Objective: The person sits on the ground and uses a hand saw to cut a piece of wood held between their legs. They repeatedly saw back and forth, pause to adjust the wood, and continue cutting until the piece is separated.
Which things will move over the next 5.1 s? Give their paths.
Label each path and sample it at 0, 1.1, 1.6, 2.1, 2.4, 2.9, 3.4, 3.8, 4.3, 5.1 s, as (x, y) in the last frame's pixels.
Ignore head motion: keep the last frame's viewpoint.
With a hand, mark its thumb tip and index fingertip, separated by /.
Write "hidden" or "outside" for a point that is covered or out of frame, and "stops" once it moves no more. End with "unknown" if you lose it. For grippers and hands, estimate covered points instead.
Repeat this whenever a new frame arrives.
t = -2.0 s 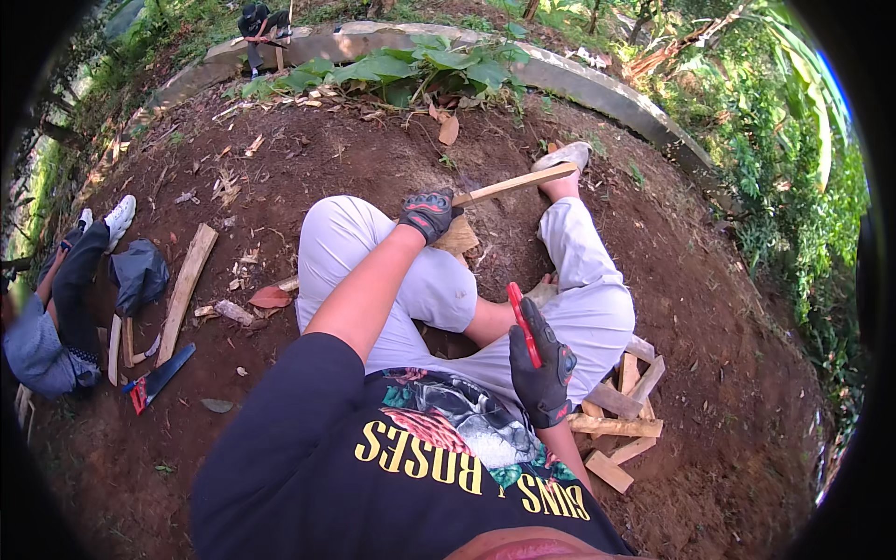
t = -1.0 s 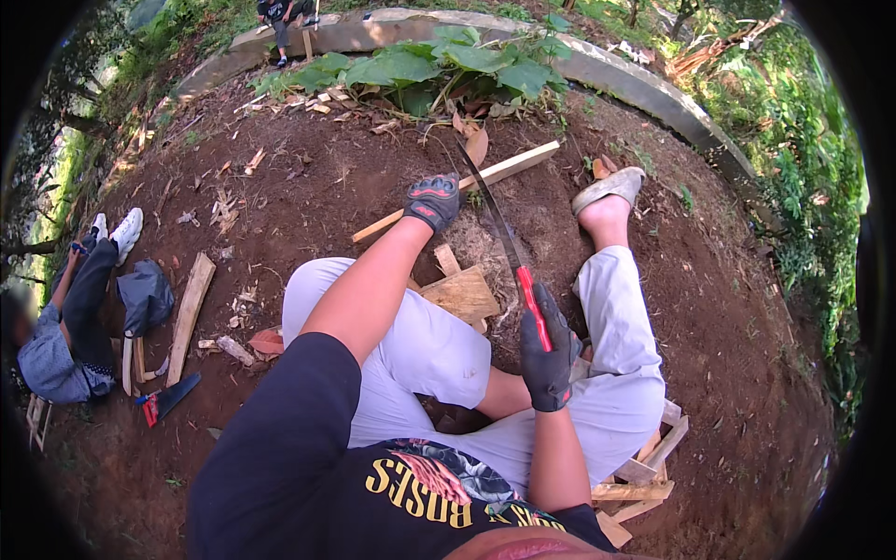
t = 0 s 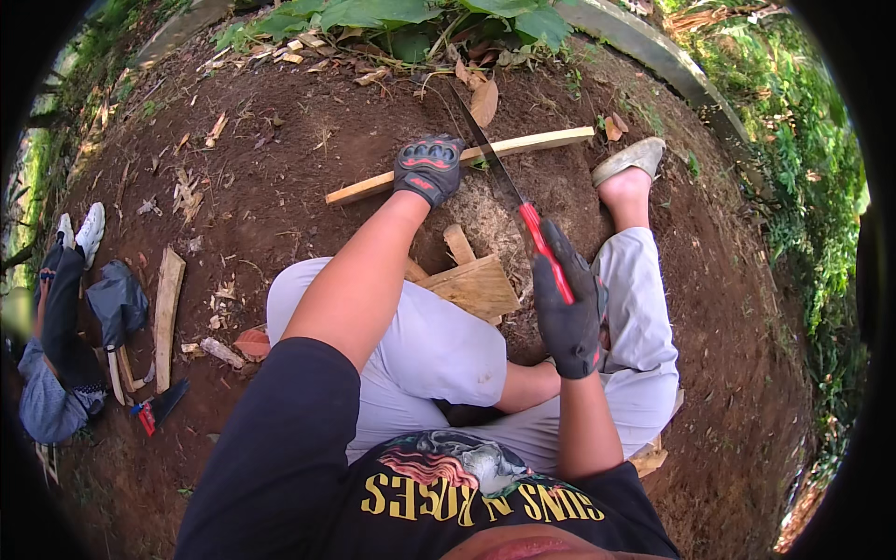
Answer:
red-handled hand saw: (517, 196) (484, 129) (537, 259) (489, 148) (545, 249) (493, 155) (523, 218) (512, 192) (519, 185) (516, 181)
left hand: (458, 165)/(454, 154) (462, 167)/(451, 152) (460, 166)/(450, 151) (458, 166)/(454, 152) (457, 160)/(458, 153) (457, 161)/(458, 155) (459, 160)/(458, 151) (453, 158)/(448, 145) (458, 158)/(444, 140) (461, 158)/(442, 140)
right hand: (540, 260)/(548, 224) (511, 180)/(516, 154) (562, 325)/(572, 292) (519, 201)/(525, 171) (585, 324)/(590, 290) (529, 210)/(533, 186) (557, 292)/(565, 258) (552, 249)/(555, 220) (558, 239)/(562, 209) (557, 234)/(560, 204)

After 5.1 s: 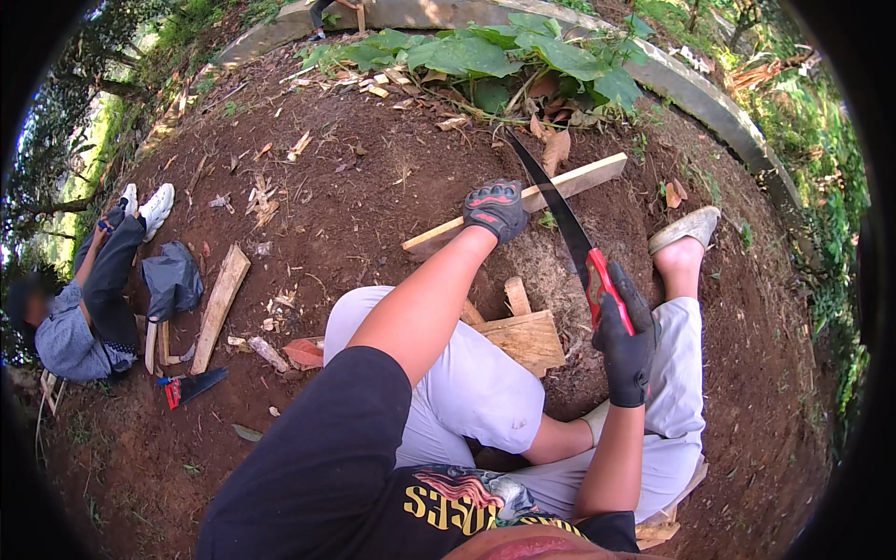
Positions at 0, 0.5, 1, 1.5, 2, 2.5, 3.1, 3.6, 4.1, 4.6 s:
red-handled hand saw: (577, 242) (576, 242) (576, 242) (575, 242) (572, 241) (574, 242) (577, 241) (599, 300) (600, 307) (600, 292)
long narrow wooden plank: (525, 202) (525, 201) (525, 200) (524, 200) (520, 200) (523, 200) (524, 200) (553, 228) (555, 233) (560, 232)
left hand: (528, 213)/(513, 194) (527, 213)/(512, 194) (528, 213)/(513, 193) (527, 213)/(512, 193) (526, 213)/(510, 193) (523, 212)/(513, 192) (527, 213)/(513, 192) (544, 238)/(540, 218) (549, 240)/(544, 230) (548, 241)/(544, 228)
right hand: (608, 297)/(615, 268) (606, 297)/(614, 267) (607, 296)/(613, 267) (607, 295)/(612, 268) (607, 293)/(610, 267) (608, 294)/(610, 269) (606, 294)/(611, 267) (610, 376)/(623, 343) (617, 394)/(629, 361) (617, 367)/(627, 337)

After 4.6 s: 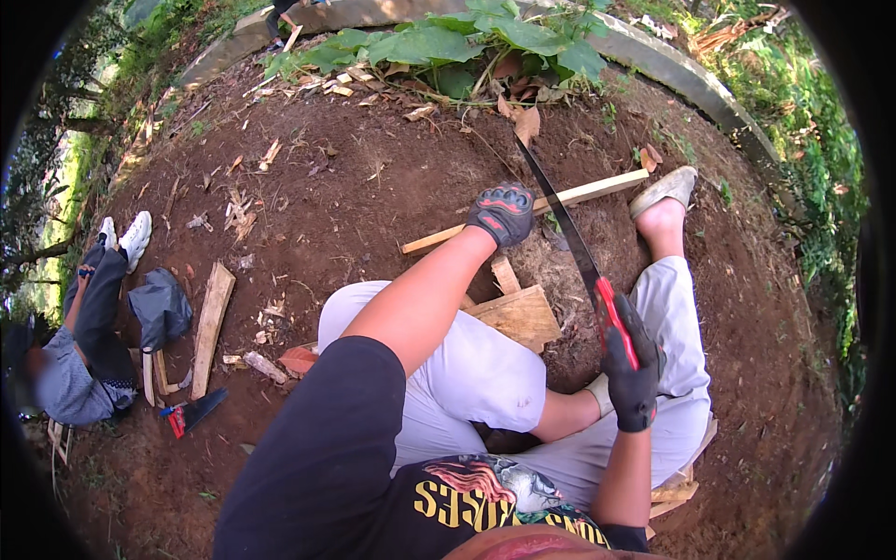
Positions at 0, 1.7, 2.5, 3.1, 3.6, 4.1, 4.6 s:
red-handled hand saw: (582, 258) (583, 290) (654, 337) (701, 379) (699, 401) stops
long narrow wooden plank: (533, 206) (526, 202) (512, 184) (536, 187) (540, 259) (530, 273) (533, 267)
left hand: (523, 217)/(517, 204) (525, 218)/(512, 200) (512, 205)/(499, 180) (517, 188)/(500, 167) (543, 264)/(509, 232) (526, 320)/(505, 257) (529, 311)/(503, 256)
right hand: (612, 329)/(617, 298) (607, 364)/(617, 333) (665, 437)/(681, 408) (696, 449)/(705, 420) stops

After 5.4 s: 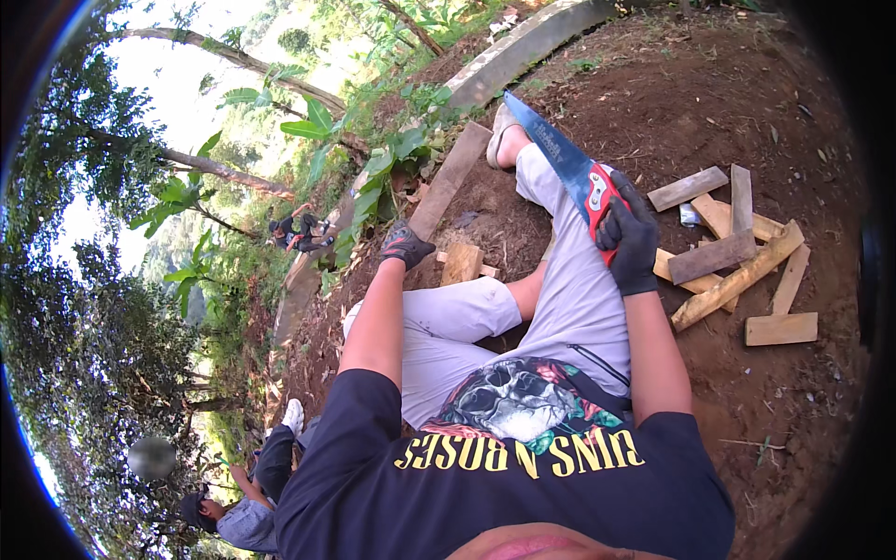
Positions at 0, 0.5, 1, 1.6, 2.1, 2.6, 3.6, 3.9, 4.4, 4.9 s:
red-handled hand saw: (574, 174) (567, 172) (572, 175) (494, 204) (452, 227) (465, 229) (430, 221) (467, 227) (426, 223) (488, 232)
long narrow wooden plank: (427, 213) (468, 242) (465, 241) (477, 234) (479, 233) (480, 233) (479, 234) (477, 233) (479, 214) (479, 234)
left hand: (435, 247)/(408, 227) (476, 263)/(453, 251) (482, 260)/(451, 249) (495, 255)/(456, 249) stops
right hand: (616, 201)/(611, 175) (614, 202)/(608, 175) (624, 203)/(617, 178) (539, 243)/(521, 206) (483, 237)/(469, 219) (501, 235)/(487, 218) (457, 226)/(449, 214) (503, 232)/(494, 217) (452, 228)/(445, 217) (528, 236)/(516, 221)

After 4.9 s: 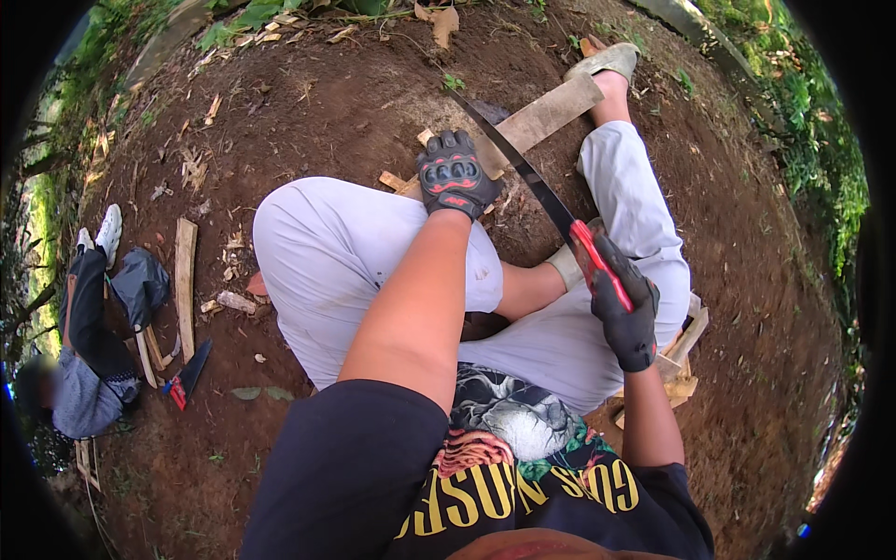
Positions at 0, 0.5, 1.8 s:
red-handled hand saw: (549, 203) (528, 178) (478, 111)
long narrow wooden plank: (496, 146) (492, 143) (510, 125)
right hand: (597, 274)/(596, 239) (570, 242)/(568, 206) (499, 156)/(496, 123)

